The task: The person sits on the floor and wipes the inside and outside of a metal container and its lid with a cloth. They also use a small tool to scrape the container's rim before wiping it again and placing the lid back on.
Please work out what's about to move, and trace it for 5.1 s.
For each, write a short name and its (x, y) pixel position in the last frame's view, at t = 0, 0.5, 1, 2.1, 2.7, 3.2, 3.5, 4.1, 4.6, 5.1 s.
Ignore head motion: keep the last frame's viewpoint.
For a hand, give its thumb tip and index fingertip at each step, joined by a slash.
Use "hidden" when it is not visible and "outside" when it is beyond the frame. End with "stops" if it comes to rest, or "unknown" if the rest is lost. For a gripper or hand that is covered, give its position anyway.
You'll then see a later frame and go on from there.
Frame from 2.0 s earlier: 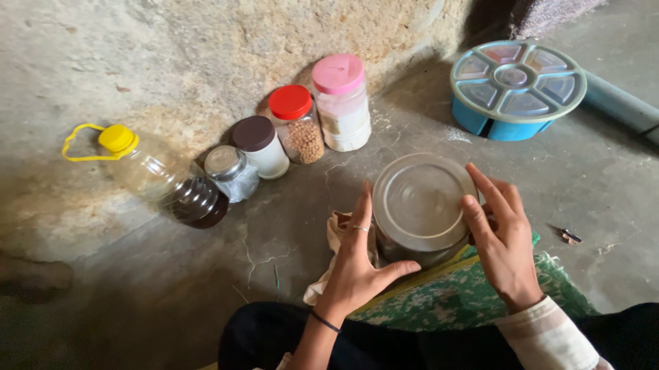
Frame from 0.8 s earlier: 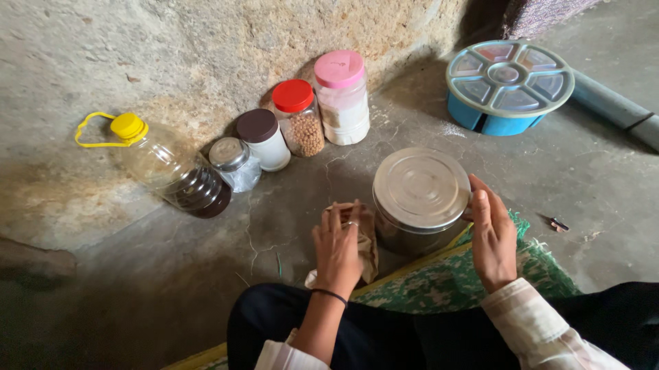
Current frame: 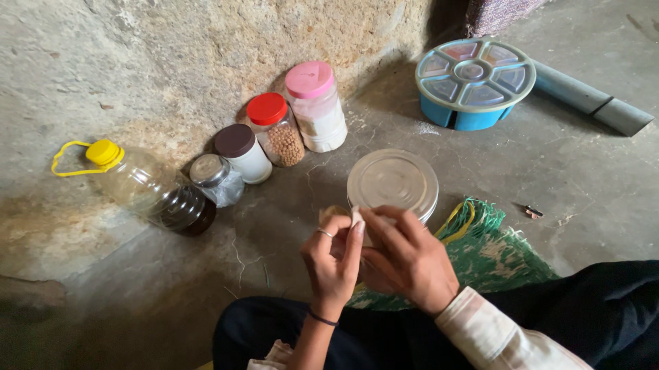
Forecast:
beige cloth: (352, 221) (432, 242) (402, 248) (413, 251) (406, 244) (406, 249) (415, 251) (403, 253) (406, 249) (409, 251)
left hand: (358, 224)/(354, 225) (372, 226)/(359, 191) (384, 229)/(365, 189) stops
right hand: (370, 259)/(366, 224) (452, 214)/(459, 198) (410, 237)/(427, 220) (427, 227)/(421, 197) (422, 227)/(419, 199) (411, 232)/(418, 201) (428, 219)/(421, 195) (408, 233)/(421, 212) (414, 229)/(415, 206) (414, 229)/(415, 206)

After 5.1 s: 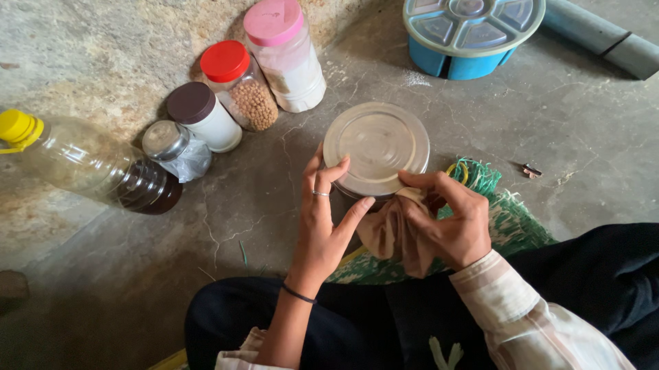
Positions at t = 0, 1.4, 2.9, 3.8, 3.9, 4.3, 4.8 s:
beige cloth: (397, 230) (380, 223) (388, 238) (383, 237) (397, 231) (475, 147) (425, 117)
round metal container with lid: (376, 158) (372, 159) (363, 175) (357, 173) (355, 175) (359, 178) (358, 179)
left hand: (371, 198)/(347, 160) (363, 204)/(347, 158) (359, 208)/(320, 154) (355, 206)/(316, 155) (357, 203)/(317, 154) (362, 205)/(321, 156) (361, 207)/(322, 157)
right hand: (404, 201)/(405, 175) (377, 217)/(367, 196) (367, 187)/(358, 168) (383, 186)/(369, 171) (400, 182)/(389, 173) (382, 134)/(374, 128) (364, 186)/(351, 174)

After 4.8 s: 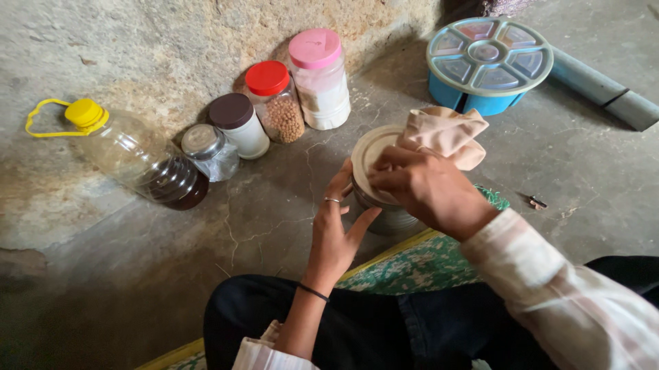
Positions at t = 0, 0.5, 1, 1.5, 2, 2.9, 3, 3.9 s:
beige cloth: (445, 137) (458, 128) (422, 193) (421, 219) (357, 199) (342, 192) (342, 188) (358, 138)
left hand: (380, 212)/(349, 164) (381, 211)/(349, 163) (378, 210)/(344, 164) (345, 201)/(354, 193) (334, 193)/(332, 192) (344, 194)/(354, 179) (347, 199)/(351, 177) (352, 140)/(366, 134)
right hand: (385, 193)/(374, 181) (377, 144)/(372, 143) (418, 194)/(410, 185) (365, 234)/(356, 218) (377, 171)/(368, 145) (379, 146)/(389, 117) stops

